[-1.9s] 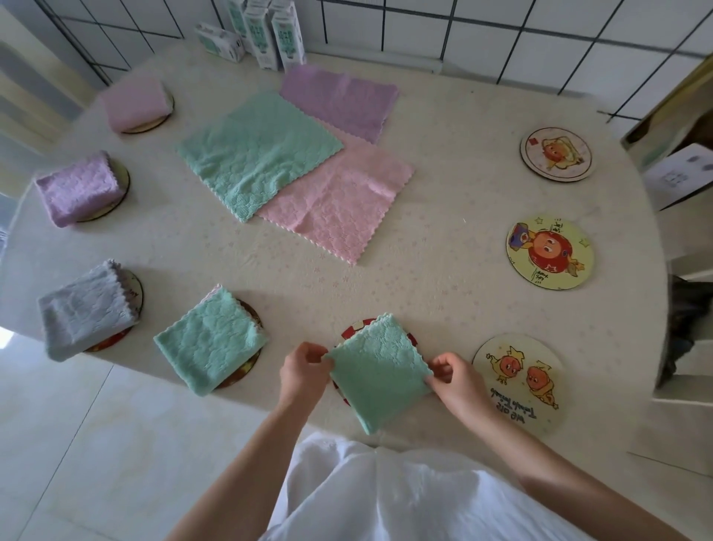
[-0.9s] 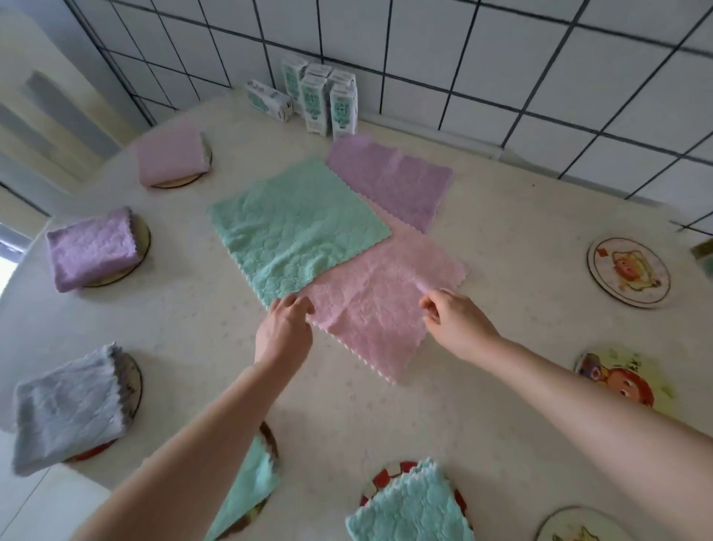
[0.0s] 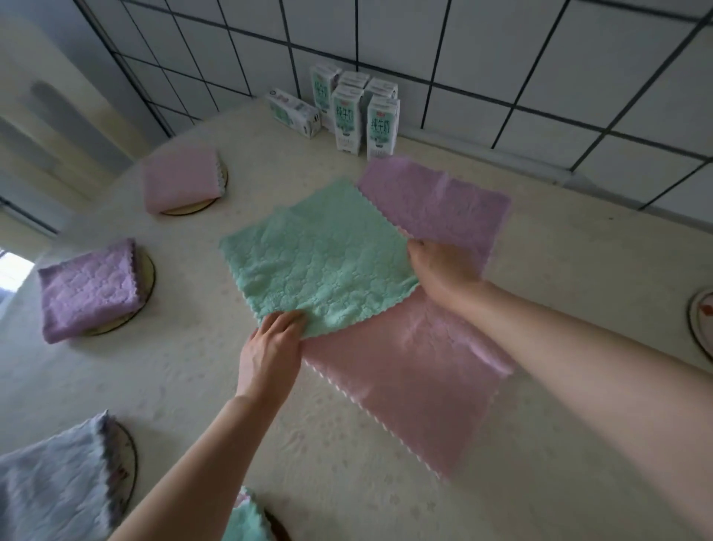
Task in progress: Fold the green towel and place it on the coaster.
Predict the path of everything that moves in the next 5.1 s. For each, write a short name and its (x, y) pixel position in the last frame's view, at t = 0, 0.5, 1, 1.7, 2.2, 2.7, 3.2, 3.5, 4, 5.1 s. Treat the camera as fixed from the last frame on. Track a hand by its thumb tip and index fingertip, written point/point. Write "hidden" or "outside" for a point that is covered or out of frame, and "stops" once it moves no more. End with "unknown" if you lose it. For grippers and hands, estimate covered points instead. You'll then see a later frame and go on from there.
green towel with pink reverse: (321, 259) (321, 253) (329, 251) (439, 247) outside outside outside outside outside outside
left hand: (295, 347)/(303, 321) (276, 311)/(288, 282) (289, 284)/(271, 308) (336, 283)/(339, 268) outside outside outside outside (546, 539)/outside outside
right hand: (427, 261)/(417, 253) (401, 282)/(395, 270) (384, 303)/(385, 277) (548, 228)/(544, 222) outside outside outside outside outside outside

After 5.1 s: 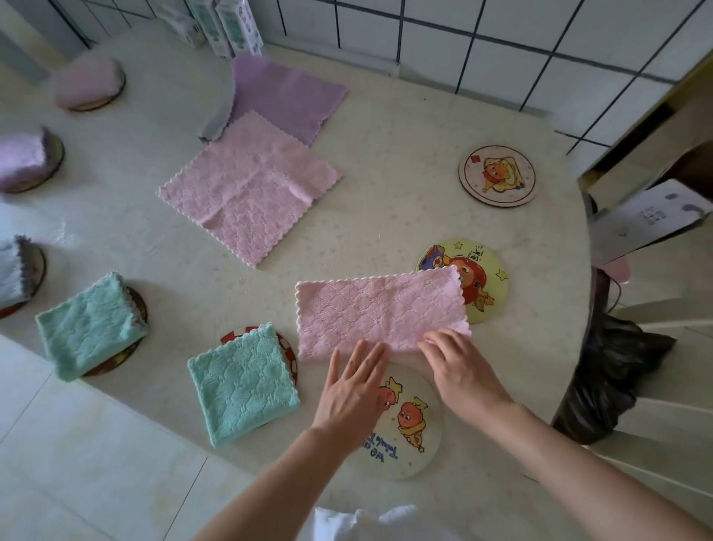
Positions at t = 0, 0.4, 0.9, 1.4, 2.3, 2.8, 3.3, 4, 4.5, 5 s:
green towel with pink reverse: (381, 313) (381, 312) (380, 312) (363, 336) (367, 364) (354, 350) (357, 349) (359, 345) (357, 345) (352, 349)
left hand: (385, 389)/(385, 347) (341, 393)/(328, 345) (338, 390)/(326, 343) (393, 389)/(400, 347) (348, 421)/(365, 395) (324, 359)/(332, 368) (307, 339)/(301, 337) (324, 339)/(324, 313) (320, 360)/(315, 323) (315, 332)/(306, 318)
right hand: (447, 362)/(422, 343) (487, 389)/(451, 353) (471, 345)/(451, 335) (421, 412)/(403, 384) (426, 394)/(396, 379) (387, 337)/(409, 348) (359, 306)/(365, 307) (361, 294)/(370, 288) (393, 345)/(407, 331) (383, 348)/(390, 356)

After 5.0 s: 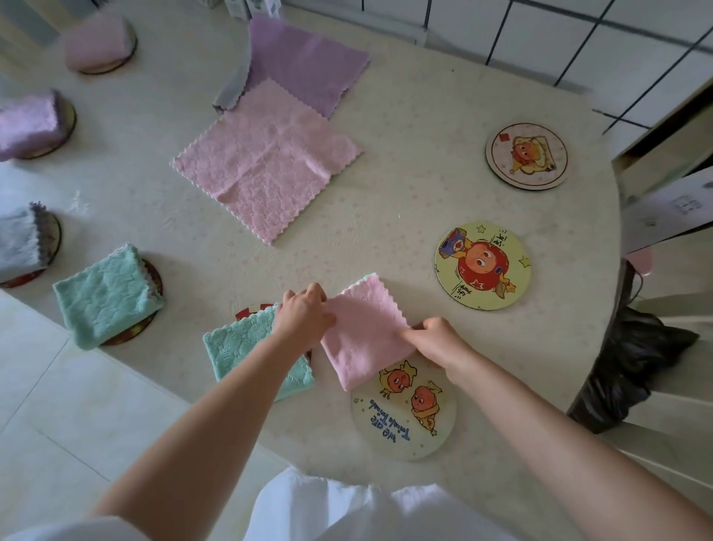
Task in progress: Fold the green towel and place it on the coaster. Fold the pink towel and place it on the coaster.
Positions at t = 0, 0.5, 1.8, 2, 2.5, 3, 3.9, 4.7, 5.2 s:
green towel with pink reverse: (365, 330) (393, 360) (411, 395) stops
pink towel with green reverse: (267, 159) (267, 159) (267, 159) (267, 159) (267, 159) (265, 153) (297, 128) (402, 299) (400, 286)
left hand: (330, 312)/(322, 298) (351, 348)/(348, 340) (346, 387)/(346, 354) (315, 328)/(317, 300) (277, 245)/(279, 208) (271, 221)/(276, 197) (214, 148)/(234, 127) (325, 375)/(348, 360) (318, 306)/(314, 318)
right hand: (400, 331)/(406, 339) (435, 371)/(439, 370) (468, 385)/(466, 377) (429, 317)/(425, 311) (363, 204)/(345, 193) (325, 165)/(304, 150) (383, 87)/(355, 76) (503, 362)/(488, 350) (483, 269)/(488, 266)

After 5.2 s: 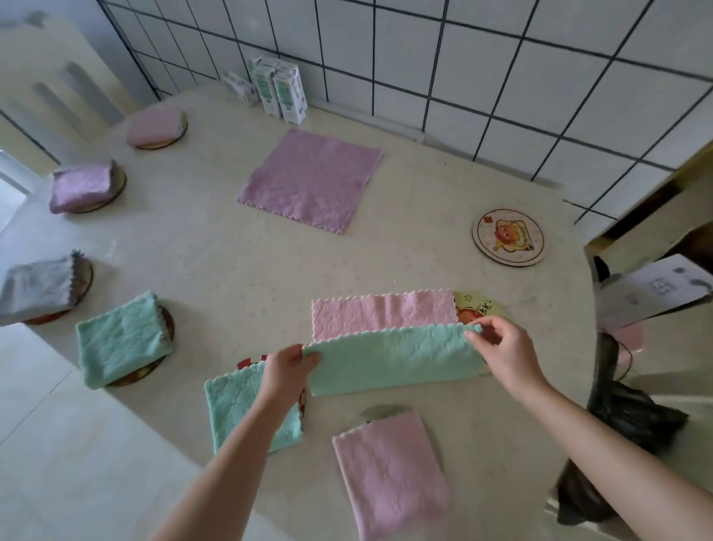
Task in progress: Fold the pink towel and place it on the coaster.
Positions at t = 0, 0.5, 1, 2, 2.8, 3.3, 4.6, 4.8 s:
pink towel with green reverse: (392, 346) (391, 340) (390, 335) (388, 326) (386, 328) (387, 326) (353, 348) (354, 344)
left hand: (315, 360)/(311, 371) (317, 322)/(319, 329) (313, 308)/(314, 316) (378, 386)/(383, 347) (338, 424)/(334, 388) (325, 412)/(320, 366) (345, 376)/(340, 397) (335, 348)/(339, 362)
right hand: (467, 334)/(471, 331) (457, 301)/(460, 302) (461, 297)/(464, 300) (437, 369)/(414, 335) (484, 384)/(452, 358) (473, 362)/(446, 346) (408, 386)/(383, 364) (381, 349)/(398, 353)

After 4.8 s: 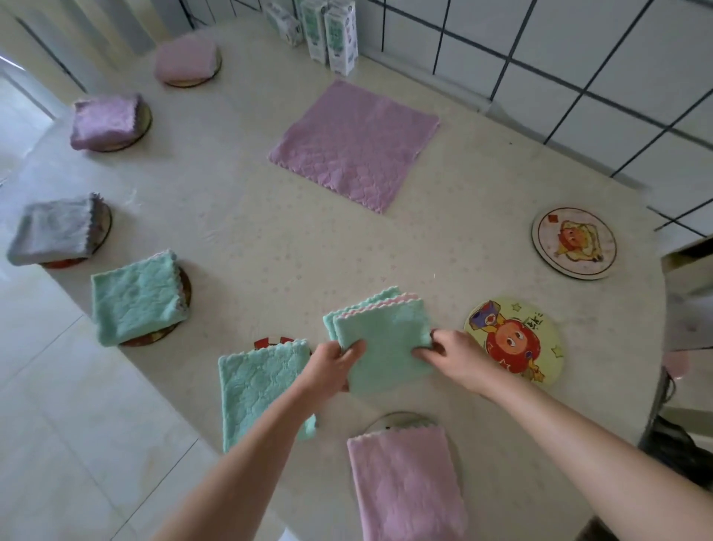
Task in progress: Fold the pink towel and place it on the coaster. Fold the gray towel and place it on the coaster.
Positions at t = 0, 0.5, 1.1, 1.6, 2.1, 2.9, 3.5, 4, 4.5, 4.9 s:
pink towel with green reverse: (381, 340) (376, 341) (378, 342) (377, 342) (380, 342) (423, 331) (502, 347) (500, 357) stops
left hand: (362, 345)/(364, 359) (352, 336)/(359, 356) (335, 321)/(349, 354) (326, 328)/(326, 305) (351, 339)/(347, 306) (390, 320)/(389, 313) (472, 321)/(469, 310) (441, 305)/(449, 300) (348, 217)/(363, 205) (322, 197)/(340, 181)
right hand: (412, 353)/(431, 361) (398, 315)/(414, 326) (395, 288)/(398, 289) (399, 287)/(409, 283) (430, 355)/(437, 342) (472, 344)/(474, 346) (553, 375)/(552, 371) (565, 350)/(571, 339) (452, 242)/(447, 236) (383, 221)/(385, 206)

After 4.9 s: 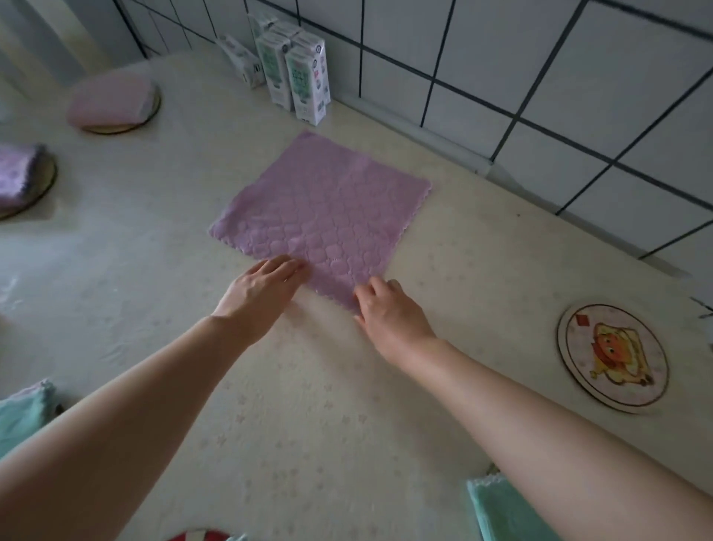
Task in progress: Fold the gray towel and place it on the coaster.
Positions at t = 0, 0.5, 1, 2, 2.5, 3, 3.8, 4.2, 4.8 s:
purple towel with gray reverse: (323, 216) (318, 212) (346, 296) (347, 440) (352, 407) (350, 399) (354, 410) stops
left hand: (280, 292)/(304, 269) (285, 280)/(292, 260) (223, 350)/(240, 339) (214, 431)/(212, 425) (250, 352)/(251, 356) (244, 343)/(246, 343) (241, 400)/(247, 382) (337, 503)/(348, 440) (262, 521)/(251, 453)
right hand: (362, 323)/(365, 303) (351, 277)/(354, 280) (435, 389)/(435, 385) (484, 468)/(484, 477) (468, 396)/(469, 391) (463, 367)/(468, 372) (471, 431)/(469, 400) (418, 516)/(388, 460) (450, 514)/(422, 476)

